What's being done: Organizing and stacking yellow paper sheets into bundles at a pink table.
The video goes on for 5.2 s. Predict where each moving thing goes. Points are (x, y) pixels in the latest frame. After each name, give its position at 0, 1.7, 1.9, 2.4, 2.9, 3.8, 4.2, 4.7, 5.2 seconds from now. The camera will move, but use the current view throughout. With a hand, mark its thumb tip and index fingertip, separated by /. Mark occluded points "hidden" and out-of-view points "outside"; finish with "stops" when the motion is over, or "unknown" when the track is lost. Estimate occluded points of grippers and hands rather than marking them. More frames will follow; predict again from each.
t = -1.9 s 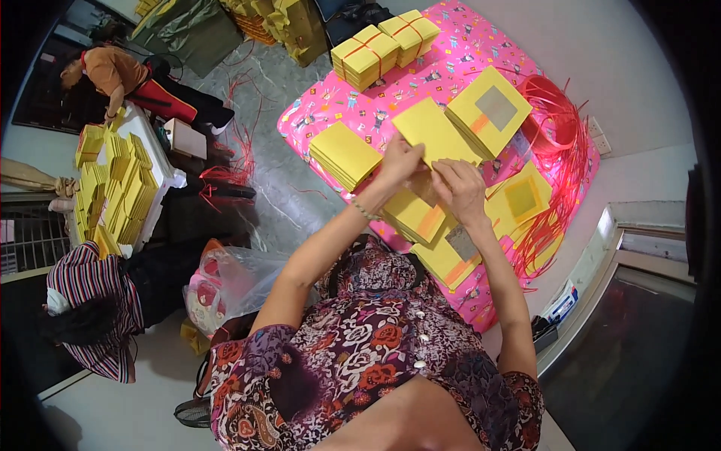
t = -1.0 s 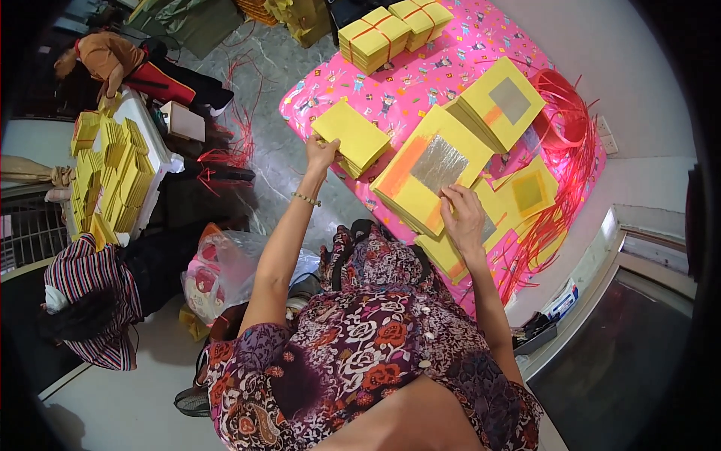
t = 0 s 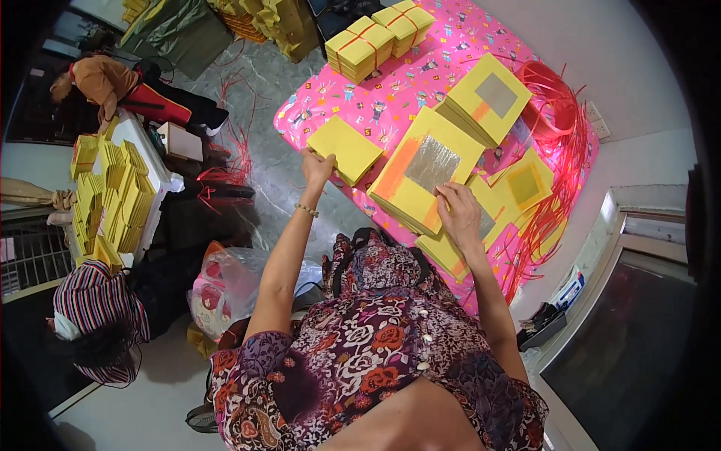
left hand: (333, 156)/(311, 148) (380, 182)/(380, 165) (386, 200)/(388, 174) (386, 195)/(388, 174) unknown
right hand: (441, 199)/(442, 190) (423, 212)/(426, 211) (426, 210)/(427, 208) stops

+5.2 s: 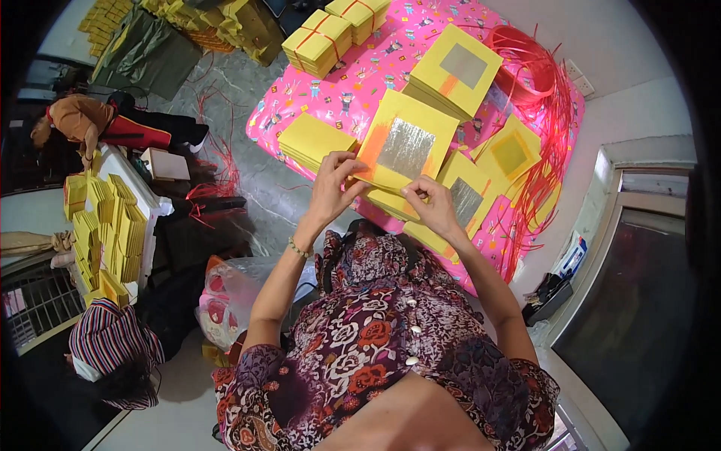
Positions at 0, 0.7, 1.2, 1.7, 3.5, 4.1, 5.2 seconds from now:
yellow joss paper with silver foil: (404, 145) (408, 143) (409, 138) (410, 124) (407, 125) (407, 125) (413, 127)
left hand: (365, 186)/(364, 164) (366, 179)/(379, 168) (376, 179)/(391, 167) (406, 179)/(419, 147) (415, 174)/(418, 142) (415, 174)/(418, 143) (408, 182)/(406, 148)
right hand: (405, 191)/(407, 193) (410, 198)/(407, 182) (412, 184)/(411, 171) (436, 120)/(438, 113) (407, 111)/(411, 102) (408, 111)/(411, 101) (419, 174)/(417, 157)

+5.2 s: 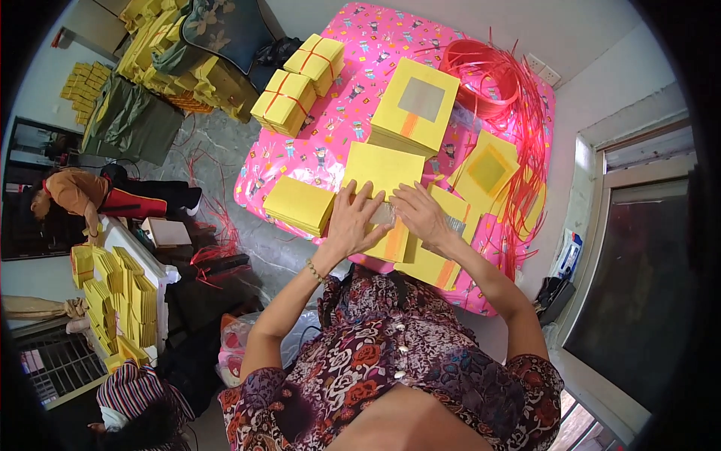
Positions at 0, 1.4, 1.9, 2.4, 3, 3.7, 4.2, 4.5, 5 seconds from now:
yellow joss paper with silver foil: (384, 171) (384, 170) (383, 170) (383, 164) (385, 155) (301, 190) (302, 201) (305, 200) (307, 203)
left hand: (388, 226)/(381, 193) (368, 229)/(367, 194) (358, 207)/(355, 182) (377, 188)/(368, 187) (381, 167)/(371, 165) (290, 202)/(289, 201) (291, 212)/(277, 211) (292, 211)/(262, 206) (327, 217)/(293, 193)
right hand: (398, 215)/(393, 200) (388, 231)/(376, 198) (395, 209)/(385, 186) (400, 197)/(400, 190) (395, 191)/(392, 181) (413, 230)/(408, 221) (409, 233)/(405, 225) stops

